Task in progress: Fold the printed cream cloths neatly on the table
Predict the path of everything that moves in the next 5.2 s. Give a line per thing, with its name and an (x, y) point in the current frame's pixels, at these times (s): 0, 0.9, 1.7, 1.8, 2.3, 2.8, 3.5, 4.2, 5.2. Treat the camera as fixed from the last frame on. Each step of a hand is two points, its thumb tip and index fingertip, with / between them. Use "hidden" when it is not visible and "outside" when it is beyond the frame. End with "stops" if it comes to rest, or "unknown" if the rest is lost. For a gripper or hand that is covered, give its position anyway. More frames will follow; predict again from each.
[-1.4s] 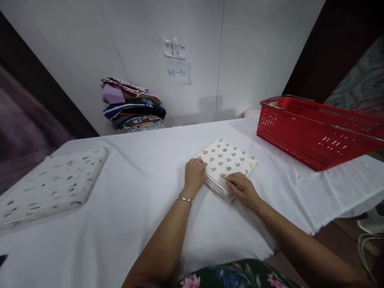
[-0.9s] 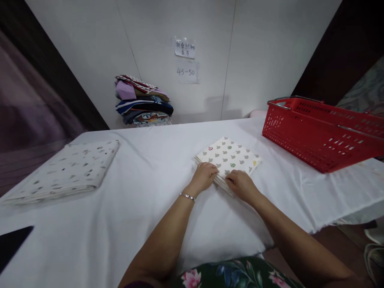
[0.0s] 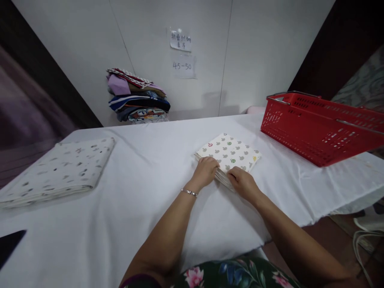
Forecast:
left hand: (215, 168)/(220, 169) (214, 173)/(220, 171) (217, 171)/(221, 172) (216, 171)/(220, 172) (216, 174)/(220, 174) (220, 175)/(220, 177) (218, 174)/(219, 177) (207, 157)/(203, 150) (207, 157)/(203, 150)
right hand: (229, 175)/(228, 180) (228, 180)/(227, 183) (227, 179)/(228, 182) (228, 178)/(228, 182) (227, 185)/(227, 185) (229, 177)/(227, 181) (217, 166)/(213, 159) (214, 170)/(210, 161) (240, 150)/(244, 149)

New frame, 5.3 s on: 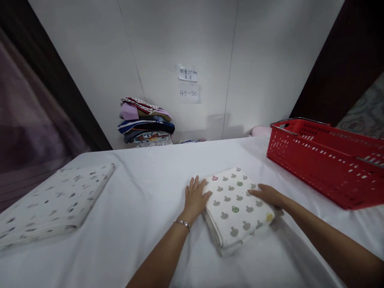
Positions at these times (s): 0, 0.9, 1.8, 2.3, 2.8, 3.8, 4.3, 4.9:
cream mushroom-print cloth: (236, 206) (238, 209) (239, 208) (239, 208) (243, 205) (227, 175) (209, 204) (210, 204)
left hand: (208, 192)/(205, 181) (218, 214)/(213, 198) (214, 212)/(192, 198) (211, 207)/(195, 196) (214, 210)/(201, 197) (198, 172)/(194, 161) (183, 228)/(193, 220) (180, 243)/(195, 229)
right hand: (250, 189)/(256, 187) (251, 194)/(251, 183) (247, 181)/(246, 183) (244, 177)/(244, 177) (255, 178)/(247, 165) (257, 154)/(251, 143) (244, 212)/(238, 200) (257, 212)/(250, 205)

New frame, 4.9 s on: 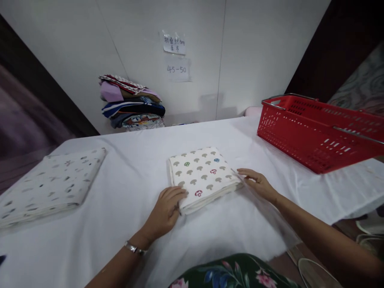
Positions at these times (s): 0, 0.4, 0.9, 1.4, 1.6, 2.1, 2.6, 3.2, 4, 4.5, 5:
left hand: (175, 209)/(188, 197) (189, 207)/(193, 202) (191, 199)/(194, 199) (190, 190)/(190, 182) (175, 179)/(174, 179) (176, 177)/(173, 185) (174, 166)/(173, 170) (179, 188)/(177, 196) (175, 197)/(175, 198) (175, 197)/(175, 199) (176, 167)/(173, 173)
right hand: (243, 180)/(237, 175) (238, 186)/(232, 177) (236, 184)/(228, 174) (221, 189)/(215, 176) (218, 175)/(214, 165) (212, 177)/(208, 169) (212, 178)/(209, 170) (204, 189)/(197, 180) (185, 212)/(176, 200) (183, 216)/(174, 206) (183, 224)/(171, 215)

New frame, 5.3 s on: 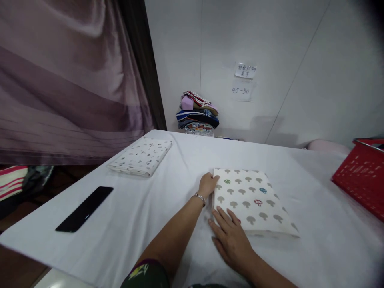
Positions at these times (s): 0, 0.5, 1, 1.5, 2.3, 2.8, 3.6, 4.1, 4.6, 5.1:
cream mushroom-print cloth: (250, 199) (251, 198) (245, 200) (245, 199) (261, 203) (264, 203) (259, 216) (248, 188) stops
left hand: (217, 176)/(215, 180) (229, 181)/(223, 171) (228, 180)/(223, 171) (226, 172)/(223, 168) (241, 187)/(233, 188) (242, 185)/(234, 180) (236, 193)/(231, 195) (231, 179)/(224, 177) (234, 195)/(223, 181) (240, 210)/(242, 204)
right hand: (219, 237)/(208, 223) (215, 246)/(205, 227) (247, 207)/(245, 193) (275, 209)/(281, 198) (259, 196)/(259, 184) unknown

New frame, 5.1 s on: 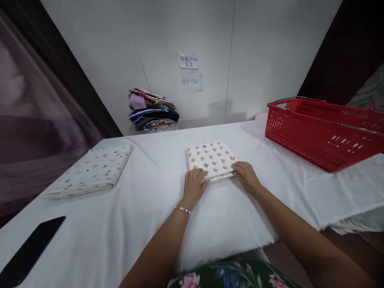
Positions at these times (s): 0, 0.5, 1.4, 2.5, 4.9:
left hand: (207, 179)/(208, 174) (209, 182)/(210, 176) (208, 178)/(213, 174) (196, 173)/(196, 169) (198, 175)/(194, 167)
right hand: (235, 169)/(230, 167) (237, 175)/(230, 170) (234, 169)/(229, 167) (223, 186)/(214, 177) unknown

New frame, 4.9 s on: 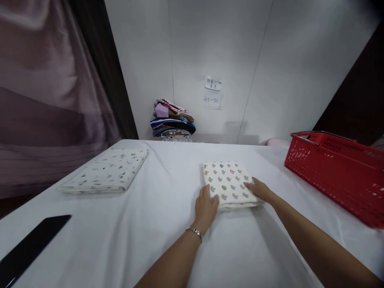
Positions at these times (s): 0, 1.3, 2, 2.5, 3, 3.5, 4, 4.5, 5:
cream mushroom-print cloth: (230, 183) (240, 186) (235, 188) (225, 180) (225, 180) (225, 178) (226, 179) (231, 178) (232, 179)
left hand: (215, 196)/(210, 186) (226, 177)/(220, 169) (221, 170)/(214, 167) (213, 162)/(210, 157) (242, 176)/(238, 167) (247, 181)/(242, 172) (242, 189)/(237, 178) (232, 199)/(231, 195) (230, 198)/(230, 196)

